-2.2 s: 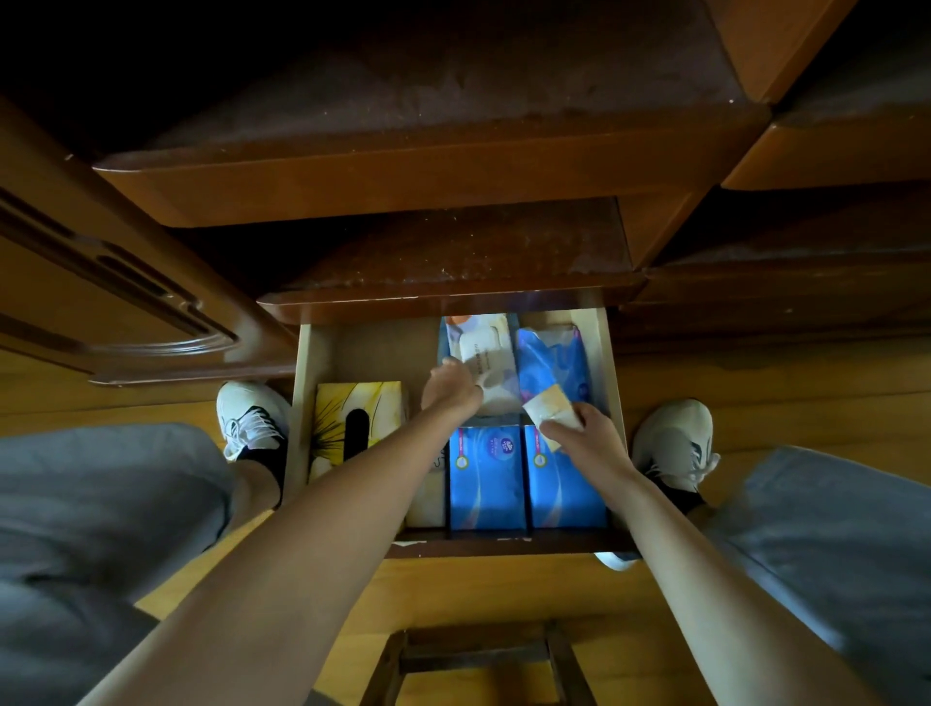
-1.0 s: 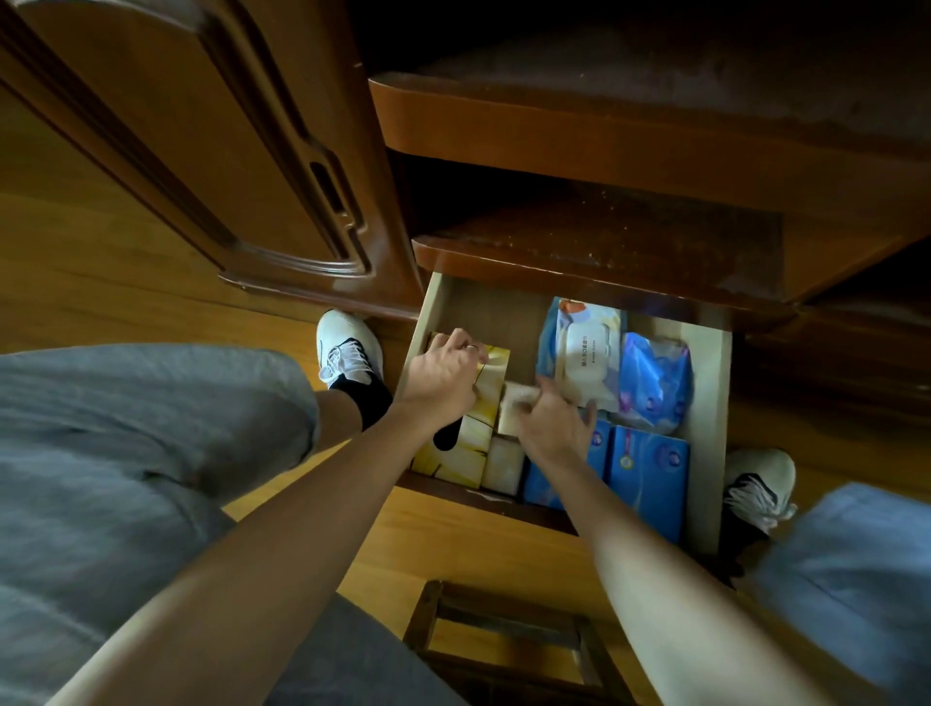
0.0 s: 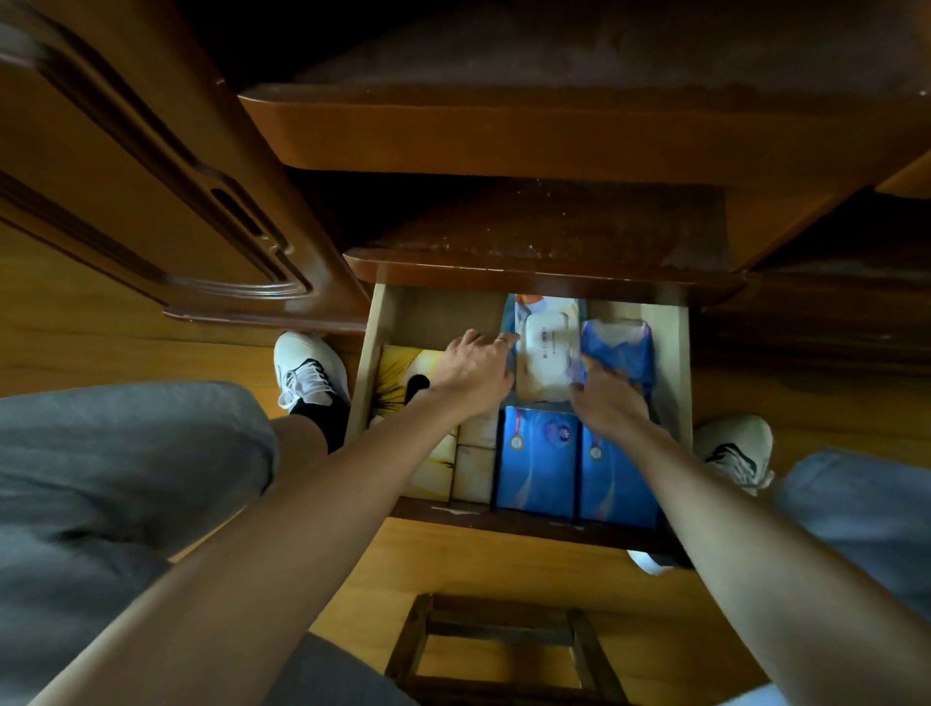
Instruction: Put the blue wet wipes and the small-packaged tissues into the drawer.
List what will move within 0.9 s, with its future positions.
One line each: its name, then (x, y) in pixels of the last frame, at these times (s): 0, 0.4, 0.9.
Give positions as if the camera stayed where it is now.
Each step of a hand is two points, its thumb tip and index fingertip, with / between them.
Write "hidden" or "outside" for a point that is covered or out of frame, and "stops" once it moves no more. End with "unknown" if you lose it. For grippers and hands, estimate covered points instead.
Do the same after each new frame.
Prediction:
left hand: (504, 363)/(511, 330) (527, 368)/(530, 344) (522, 372)/(515, 346)
right hand: (573, 381)/(581, 359) (570, 380)/(576, 370) (567, 391)/(569, 376)

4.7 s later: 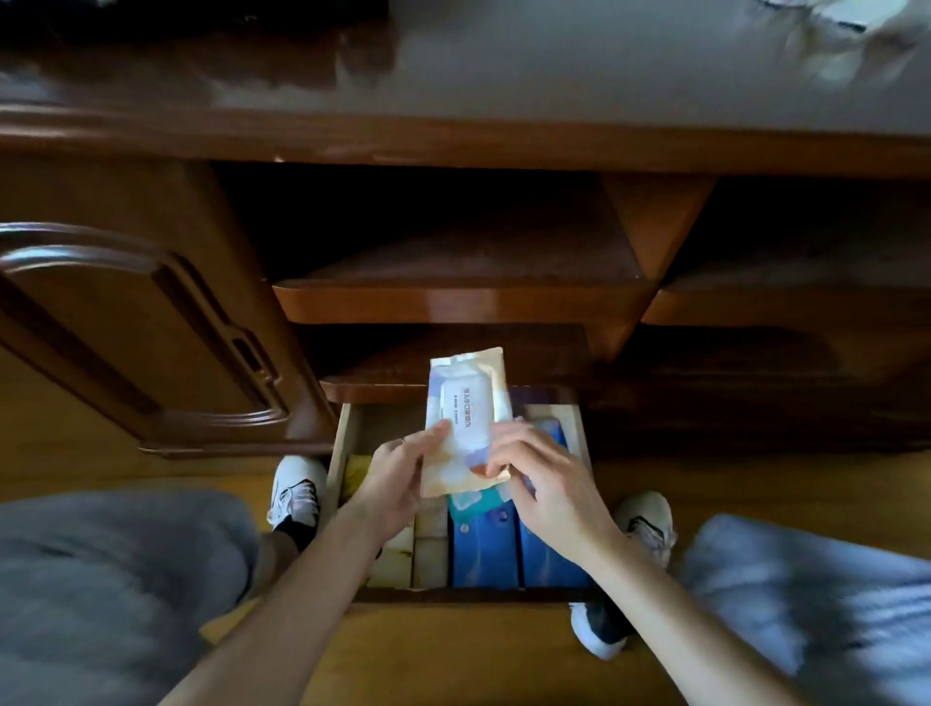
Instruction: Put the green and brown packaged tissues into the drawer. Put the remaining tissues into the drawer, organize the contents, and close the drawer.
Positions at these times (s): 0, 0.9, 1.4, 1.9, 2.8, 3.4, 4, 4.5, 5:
green and white tissue pack: (474, 495) (409, 461) (399, 474) (430, 485) (484, 444) (478, 447) (476, 446) (482, 438) (482, 438)
beige-brown wipes pack: (465, 419) (511, 475) (480, 450) (478, 452) (478, 452) (478, 452) (478, 452) (478, 452) hidden
left hand: (448, 422)/(464, 433) (393, 435)/(397, 425) (382, 449)/(387, 440) (419, 464)/(415, 439) (410, 464)/(416, 456) (471, 454)/(471, 452) (470, 444)/(467, 436) (514, 359)/(532, 350) outside
right hand: (508, 465)/(496, 472) (520, 456)/(520, 461) (506, 434)/(513, 424) (457, 442)/(458, 446) (497, 428)/(502, 421) (493, 436)/(508, 458) (501, 444)/(507, 466) (558, 375)/(549, 381) (819, 71)/(798, 67)

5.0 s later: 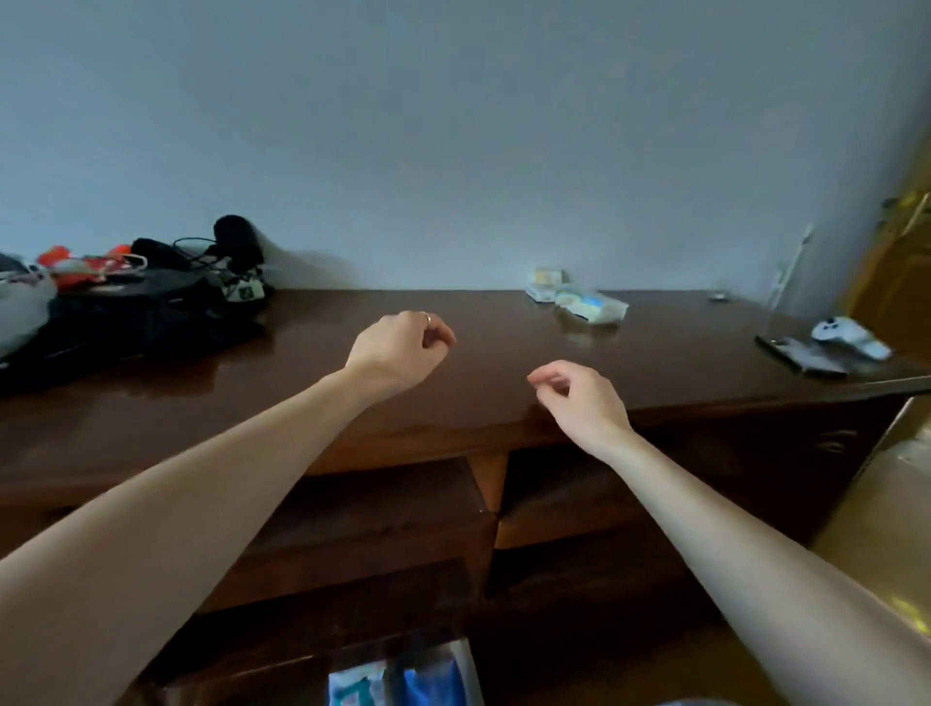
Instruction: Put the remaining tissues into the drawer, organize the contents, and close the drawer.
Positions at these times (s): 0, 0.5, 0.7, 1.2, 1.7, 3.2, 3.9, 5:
yellow and blue soft tissue pack: (591, 306) (591, 306) (583, 296) (485, 297) (475, 305) (477, 296) (414, 363) outside
small yellow and white tissue packet: (547, 277) (547, 277) (547, 277) (547, 277) (545, 273) (517, 295) (480, 367) outside
small cartoon-printed tissue packet: (543, 294) (543, 294) (543, 294) hidden hidden (526, 299) (493, 377) outside
left hand: (441, 340)/(455, 344) (504, 330)/(501, 319) (501, 318)/(497, 293) (511, 324)/(501, 276) (500, 309)/(491, 296) (498, 303)/(486, 295) (440, 379)/(407, 371) outside
right hand: (538, 385)/(527, 383) (583, 322)/(592, 320) (582, 309)/(585, 303) (529, 284)/(526, 276) (524, 284)/(545, 264) (514, 297)/(526, 300) (463, 370)/(476, 352) outside

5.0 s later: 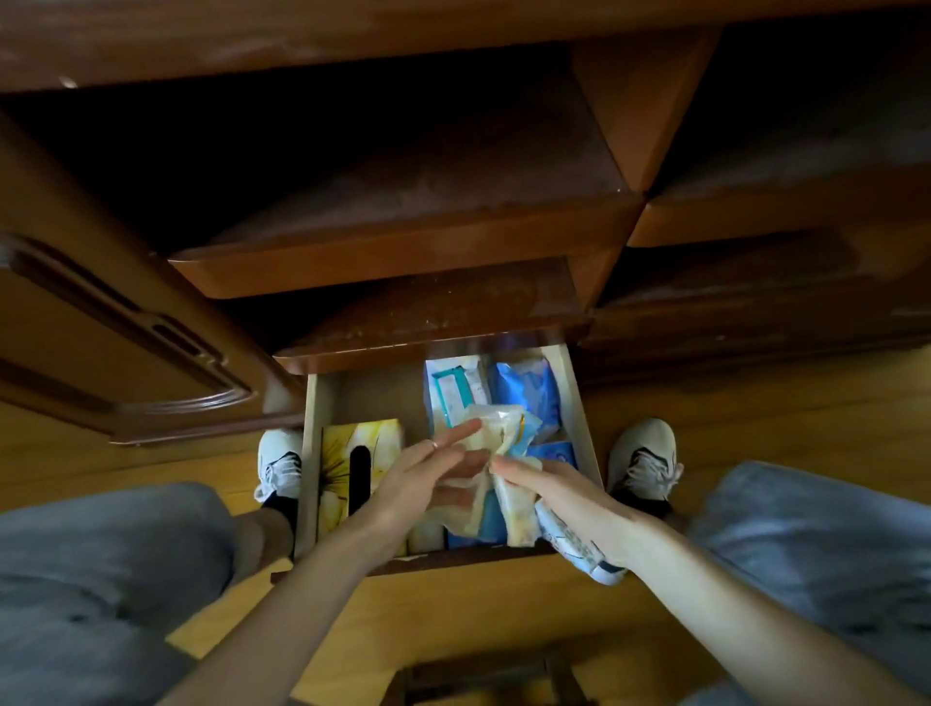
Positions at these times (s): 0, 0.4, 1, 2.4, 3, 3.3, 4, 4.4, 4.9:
yellow and blue soft tissue pack: (480, 463) (480, 461) (526, 396) (529, 391) (522, 396) stops
small yellow and white tissue packet: (518, 502) (530, 485) (589, 459) (581, 436) (453, 459) (341, 442) (338, 444) (362, 459) (406, 471)
small cartoon-printed tissue packet: (564, 536) (577, 509) (625, 498) (626, 474) (499, 526) (485, 515) (388, 533) (394, 531) (377, 537)
left hand: (457, 442)/(481, 425) (481, 452)/(465, 443) (507, 397)/(492, 389) (549, 415)/(552, 380) (447, 454)/(443, 457) (337, 442)/(336, 446) (334, 440)/(323, 443) (357, 455)/(348, 453) (401, 482)/(387, 482)
right hand: (487, 462)/(472, 469) (499, 448)/(488, 455) (587, 428)/(592, 445) (578, 413)/(581, 426) (448, 428)/(448, 433) (467, 452)/(475, 472) (413, 511)/(417, 506) (425, 493)/(427, 487) (416, 455)/(413, 456)

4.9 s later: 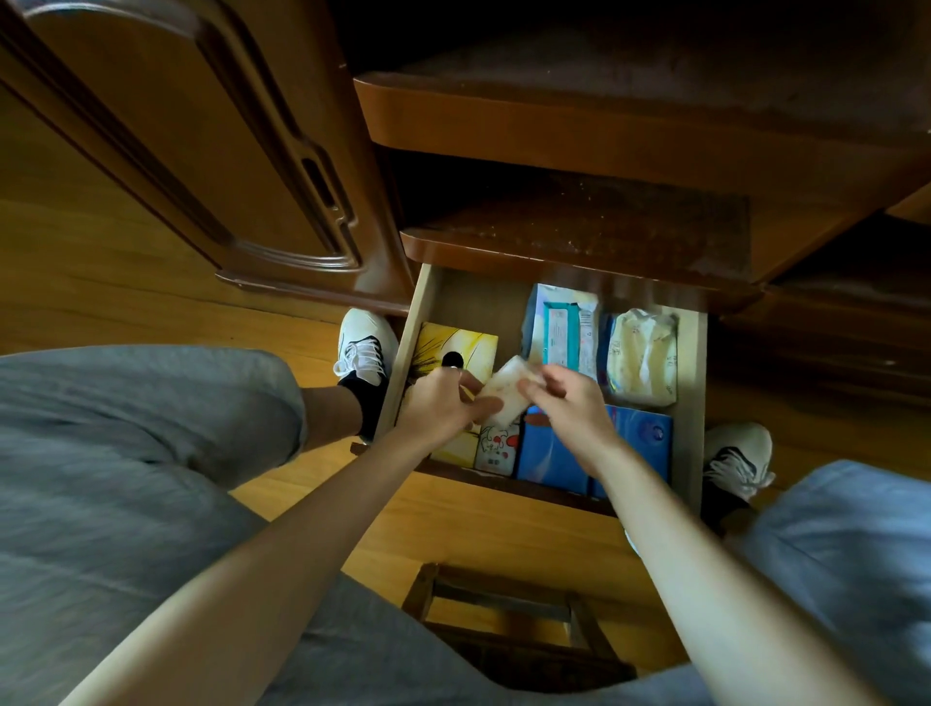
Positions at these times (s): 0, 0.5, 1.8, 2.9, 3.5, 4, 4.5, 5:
wooden drawer: (545, 392) (545, 392) (545, 392) (551, 368) (569, 325) (572, 304) (575, 301) (581, 303)
small yellow and white tissue packet: (509, 390) (510, 378) (508, 399) (522, 356) (522, 356) hidden hidden hidden
left hand: (499, 400)/(482, 395) (464, 382)/(468, 390) (476, 459)/(470, 422) (460, 421)/(474, 401) (486, 346)/(489, 242) (466, 289)/(483, 240) (479, 278)/(487, 233) (476, 272)/(501, 223)
right hand: (522, 378)/(518, 378) (514, 393)/(514, 379) (529, 387)/(520, 370) (653, 460)/(654, 435) (661, 385)/(720, 274) (680, 330)/(707, 283) (674, 319)/(706, 277) (683, 328)/(706, 281)

